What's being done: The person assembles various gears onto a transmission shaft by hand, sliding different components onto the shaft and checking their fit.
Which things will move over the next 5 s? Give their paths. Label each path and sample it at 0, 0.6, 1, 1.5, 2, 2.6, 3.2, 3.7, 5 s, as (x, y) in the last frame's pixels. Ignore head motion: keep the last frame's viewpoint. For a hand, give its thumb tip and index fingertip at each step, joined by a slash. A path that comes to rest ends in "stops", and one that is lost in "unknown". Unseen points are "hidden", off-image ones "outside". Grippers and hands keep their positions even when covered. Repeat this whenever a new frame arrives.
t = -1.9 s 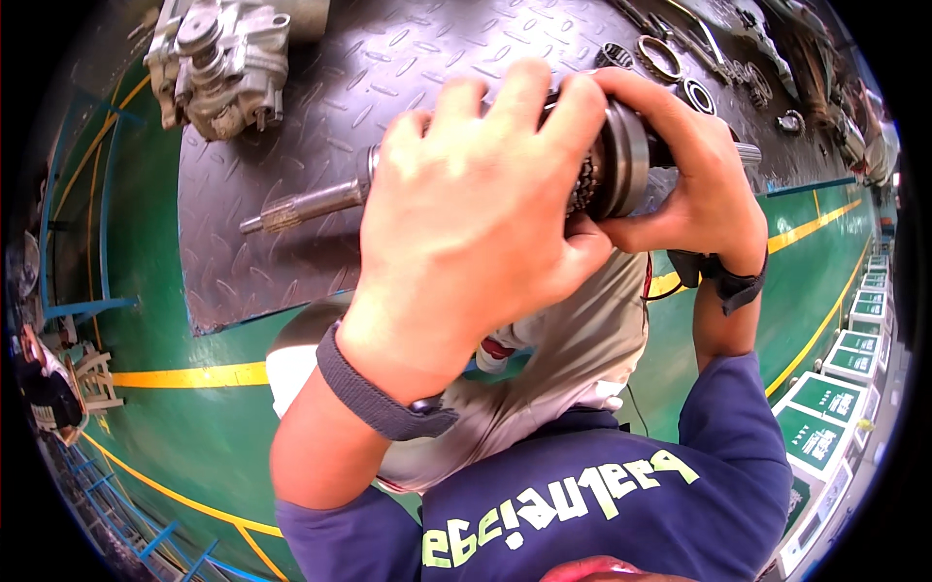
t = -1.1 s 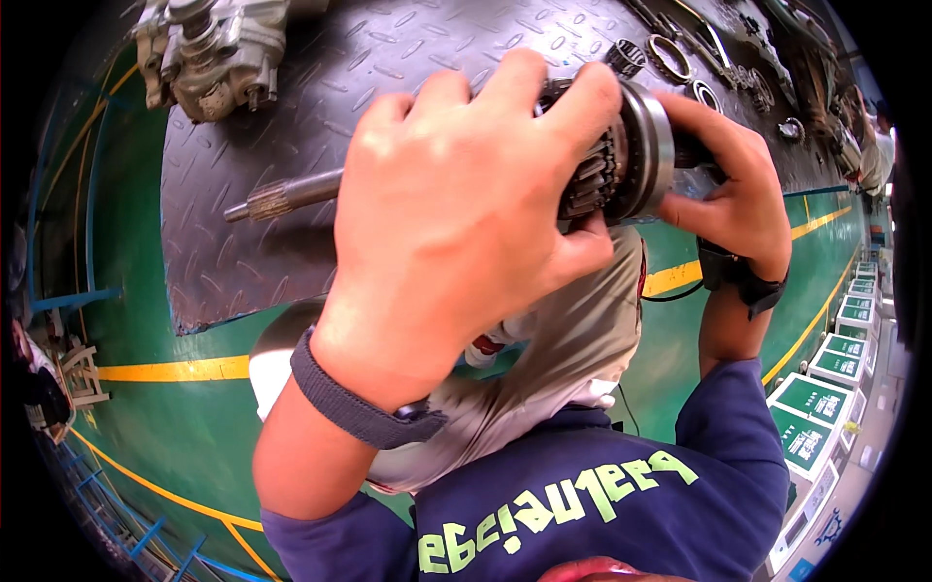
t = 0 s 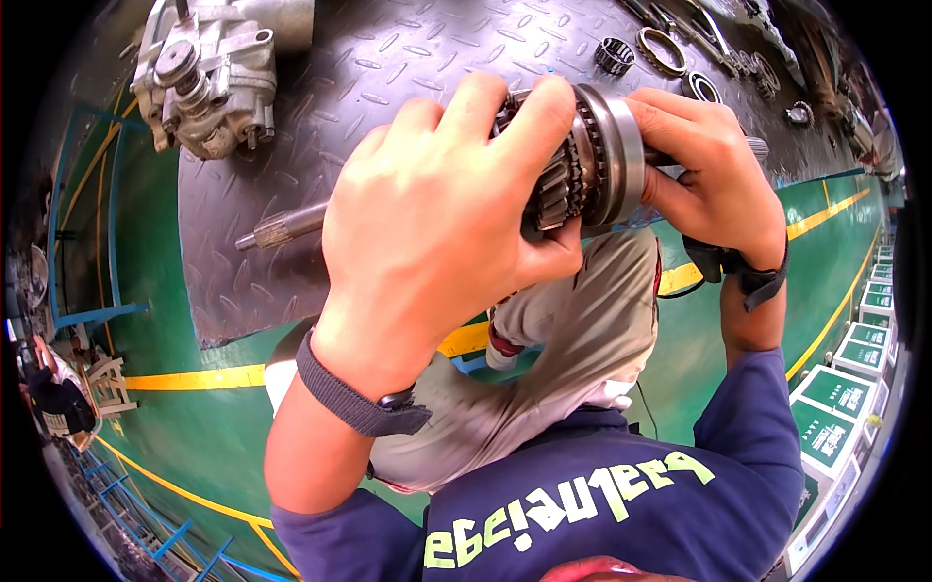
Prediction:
splined transmission shaft with gears: (539, 172) (556, 167) (564, 174) (547, 176) (507, 185) (496, 182) (500, 187) (523, 180) outside
synchronizer sleeve ring: (615, 157) (640, 146) (644, 148) (621, 157) (552, 159) (510, 183) (539, 166) (590, 164) outside
toothed synchronizer hub: hidden hidden hidden hidden (560, 157) (514, 180) (546, 164) hidden outside
left hand: (524, 211)/(544, 98) (539, 208)/(563, 104) (556, 209)/(573, 97) (534, 208)/(556, 97) (512, 218)/(528, 87) (529, 272)/(452, 97) (502, 233)/(521, 95) (532, 219)/(550, 97) (623, 152)/outside
right hand: (631, 170)/(610, 116) (623, 168)/(607, 124) (630, 165)/(619, 120) (604, 221)/(578, 65) (725, 306)/(728, 242) (641, 290)/(629, 286) (614, 301)/(607, 297) (623, 290)/(613, 290) unknown

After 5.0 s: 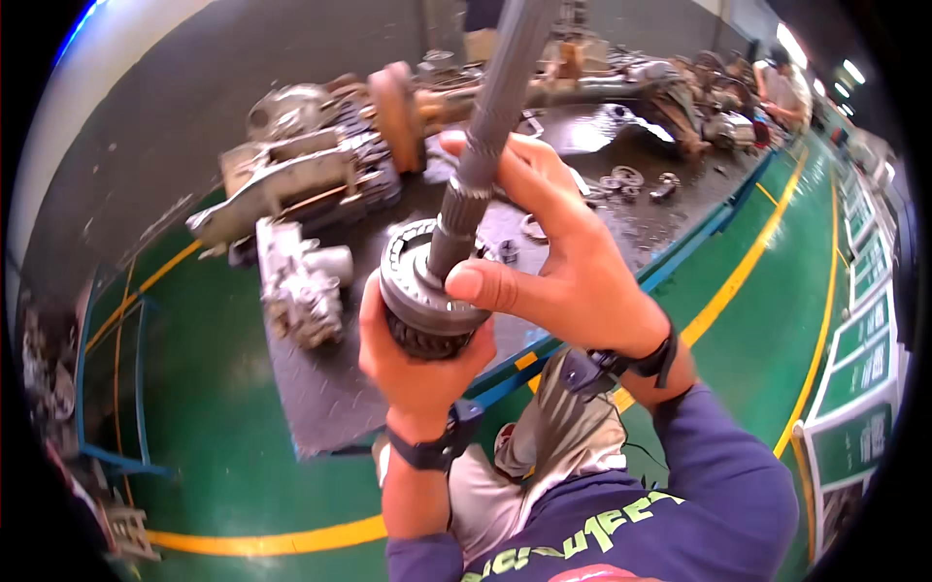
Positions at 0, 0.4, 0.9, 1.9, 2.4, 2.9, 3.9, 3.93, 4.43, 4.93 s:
splined transmission shaft with gears: (434, 291) (383, 275) (389, 315) (373, 320) (382, 312) (386, 315) (379, 313) (379, 314) (377, 317) (370, 326)
synchronizer sleeve ring: (434, 276) (362, 254) hidden hidden hidden hidden hidden hidden hidden hidden
toothed synchronizer hub: (435, 268) (384, 244) (392, 274) (352, 291) hidden hidden (335, 275) (335, 275) (343, 286) (351, 293)
left hand: (482, 314)/(386, 268) (445, 305)/(326, 266) (444, 314)/(326, 276) (431, 318)/(316, 277) (438, 312)/(320, 269) (444, 317)/(325, 270) (439, 323)/(323, 274) (439, 324)/(324, 274) (427, 316)/(304, 268) (436, 318)/(302, 271)
right hand: (458, 295)/(463, 145) (350, 324)/(351, 188) outside (371, 362)/(333, 175) (157, 107)/outside outside (317, 328)/(330, 178) (318, 328)/(330, 178) (336, 341)/(329, 208) (405, 289)/(353, 163)

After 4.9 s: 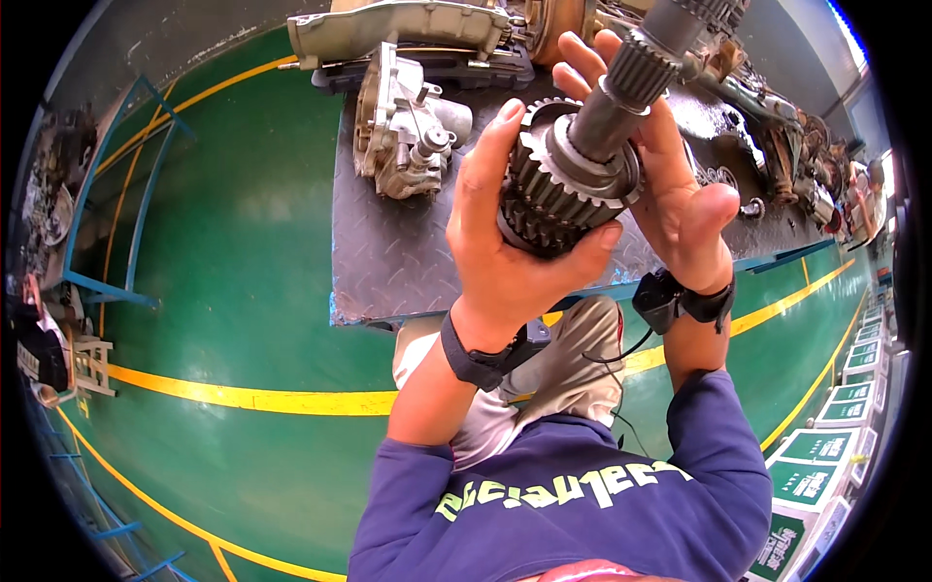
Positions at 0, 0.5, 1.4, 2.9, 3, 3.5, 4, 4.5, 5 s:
splined transmission shaft with gears: (558, 201) (586, 209) (508, 199) (552, 217) (540, 217) (550, 239) (533, 234) (549, 237) (563, 238)
synchronizer sleeve ring: hidden hidden hidden (771, 136) (634, 180) (578, 228) (580, 224) (591, 227) (610, 222)
toothed synchronizer hub: (580, 157) (630, 172) (528, 148) (565, 197) (562, 191) (554, 233) (539, 229) (554, 230) (582, 227)
left hand: (616, 224)/(510, 105) (625, 275)/(521, 129) (570, 223)/(447, 135) (570, 268)/(483, 158) (565, 266)/(478, 159) (568, 320)/(488, 179) (558, 310)/(471, 180) (562, 308)/(488, 181) (572, 310)/(506, 175)
right hand: (751, 204)/(601, 33) (620, 238)/(645, 111) (642, 155)/(554, 61) (797, 286)/outside (611, 274)/(672, 6) (573, 341)/(577, 70) (592, 327)/(565, 89) (597, 323)/(585, 107) (615, 339)/(616, 120)

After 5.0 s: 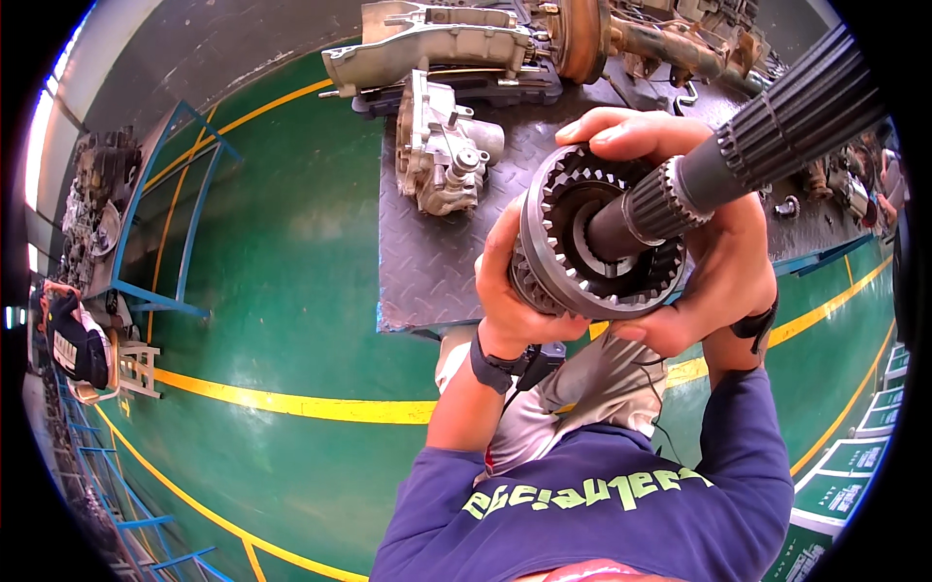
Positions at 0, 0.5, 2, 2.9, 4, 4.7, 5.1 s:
splined transmission shaft with gears: (582, 247) (570, 239) (557, 217) (544, 212) (544, 195) (520, 192) (530, 204)
synchronizer sleeve ring: (603, 230) (585, 227) (575, 190) (548, 154) (563, 145) (519, 158) (538, 167)
toothed synchronizer hub: (600, 236) (585, 229) (574, 191) (576, 153) (573, 141) (526, 165) (538, 168)
left hand: (595, 316)/(527, 191) (579, 308)/(514, 183) (575, 278)/(506, 165) (566, 252)/(499, 155) (623, 218)/(497, 94) (561, 227)/(473, 140) (578, 244)/(464, 121)
right hand: (618, 339)/(599, 135) (612, 316)/(564, 130) (559, 263)/(530, 103) (498, 256)/(509, 87) (539, 214)/(531, 60) (498, 267)/(463, 74) (517, 228)/outside

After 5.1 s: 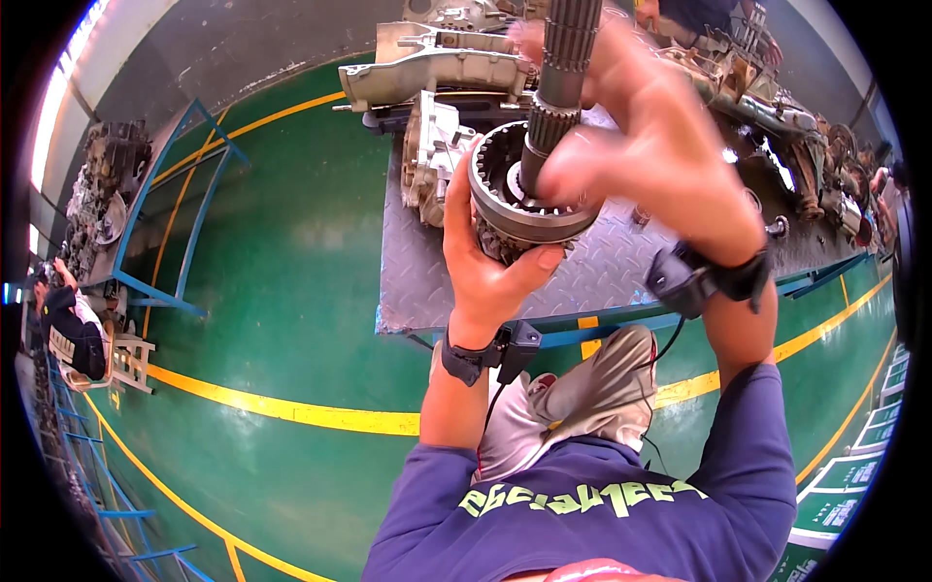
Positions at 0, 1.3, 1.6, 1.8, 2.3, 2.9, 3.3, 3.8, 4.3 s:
splined transmission shaft with gears: (524, 215) (498, 203) (499, 198) (512, 206) (538, 237) (554, 244) (558, 236) (598, 258) (571, 253)
synchronizer sleeve ring: (533, 183) (501, 171) (501, 168) (516, 177) (561, 203) (589, 215) (589, 208) (652, 247) (604, 238)
toothed synchronizer hub: (533, 185) (500, 172) (501, 170) (515, 180) (561, 209) (589, 217) (588, 211) (649, 247) (592, 243)
left hand: (564, 250)/(471, 141) (513, 230)/(468, 159) (517, 228)/(472, 160) (526, 242)/(480, 162) (575, 276)/(489, 164) (596, 292)/(528, 162) (587, 282)/(527, 160) (640, 315)/(609, 187) (591, 275)/(582, 203)
right hand: (509, 226)/(515, 35) (517, 267)/(506, 80) (521, 246)/(511, 84) (500, 251)/(504, 100) (554, 151)/(529, 154) (548, 182)/(569, 171) (556, 161)/(601, 198) (636, 213)/(631, 233) (623, 247)/(610, 214)

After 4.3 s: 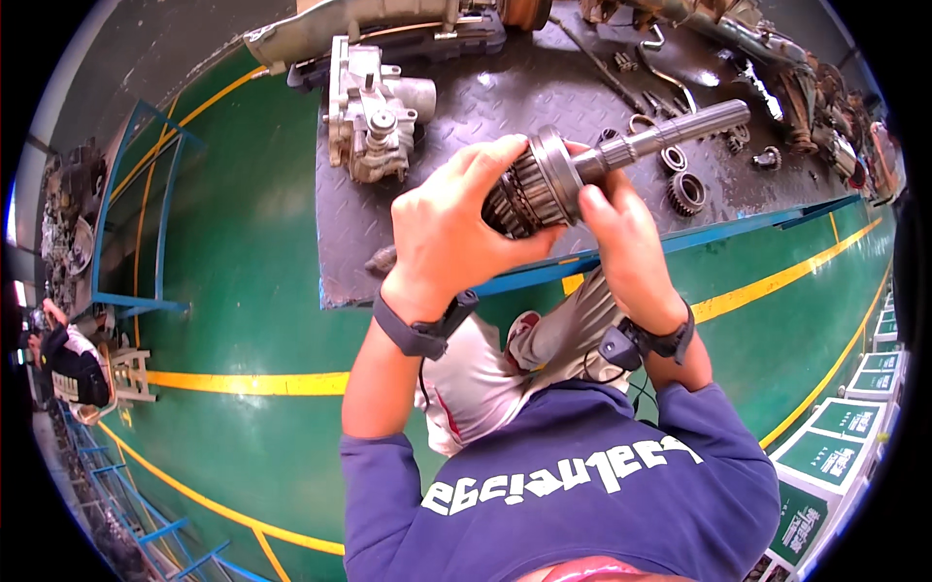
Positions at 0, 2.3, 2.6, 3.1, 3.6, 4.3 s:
splined transmission shaft with gears: (517, 196) (504, 193) (503, 190) (502, 186) (510, 185) (500, 187)
synchronizer sleeve ring: (556, 175) (530, 177) (524, 165) (528, 166) (533, 166) (524, 165)
toothed synchronizer hub: (542, 182) (521, 183) (519, 174) (521, 173) (527, 173) (518, 172)
long steel rod: hidden (693, 113) (556, 182) (597, 283) (576, 305) (611, 155)
left hand: (546, 220)/(521, 135) (516, 211)/(493, 163) (525, 205)/(482, 172) (529, 205)/(477, 171) (533, 205)/(491, 165) (519, 206)/(483, 166)
right hand: (580, 186)/(564, 145) (699, 114)/(710, 114) (579, 201)/(586, 194) (568, 256)/(587, 256) (565, 276)/(581, 268) (613, 178)/(638, 171)

